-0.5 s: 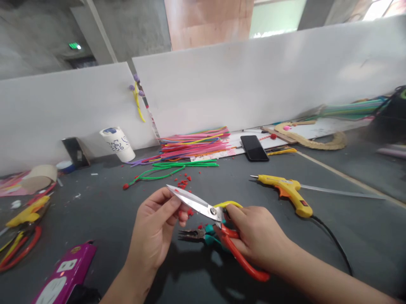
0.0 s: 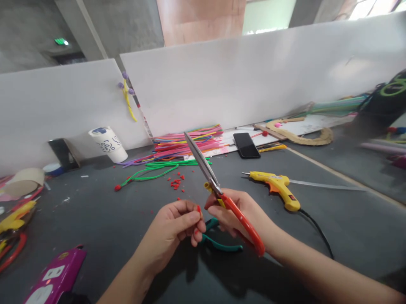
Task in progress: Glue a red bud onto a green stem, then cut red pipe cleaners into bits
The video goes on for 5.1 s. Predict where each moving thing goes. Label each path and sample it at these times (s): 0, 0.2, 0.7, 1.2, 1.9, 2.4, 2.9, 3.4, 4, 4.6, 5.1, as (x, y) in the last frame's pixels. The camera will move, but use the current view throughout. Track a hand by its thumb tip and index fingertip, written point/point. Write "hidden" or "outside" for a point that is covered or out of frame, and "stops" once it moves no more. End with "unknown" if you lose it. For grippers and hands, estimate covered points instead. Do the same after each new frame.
scissors with red and yellow handles: (219, 193) (217, 196) (211, 197) (214, 200) (211, 214) (210, 215) (210, 216) (216, 207) (215, 197) stops
small red pipe cleaner piece: (199, 209) (207, 218) (207, 218) (185, 199) (168, 194) (168, 194) (168, 193) (186, 201) (207, 220) (206, 216) (199, 206)
left hand: (200, 212)/(201, 218) (208, 221)/(208, 228) (205, 218)/(206, 218) (186, 202)/(185, 203) (171, 197)/(172, 196) (171, 197)/(174, 197) (171, 197)/(173, 197) (187, 203)/(188, 205) (207, 218)/(206, 217) (204, 217)/(203, 222) (198, 208)/(197, 210)
right hand: (209, 212)/(211, 214) (209, 218)/(211, 218) (214, 221)/(213, 219) (204, 227)/(218, 218) (205, 231)/(219, 222) (205, 232)/(221, 225) (204, 230)/(221, 226) (212, 218)/(223, 225) (215, 223)/(216, 223) (213, 217)/(214, 216) (212, 215)/(216, 217)

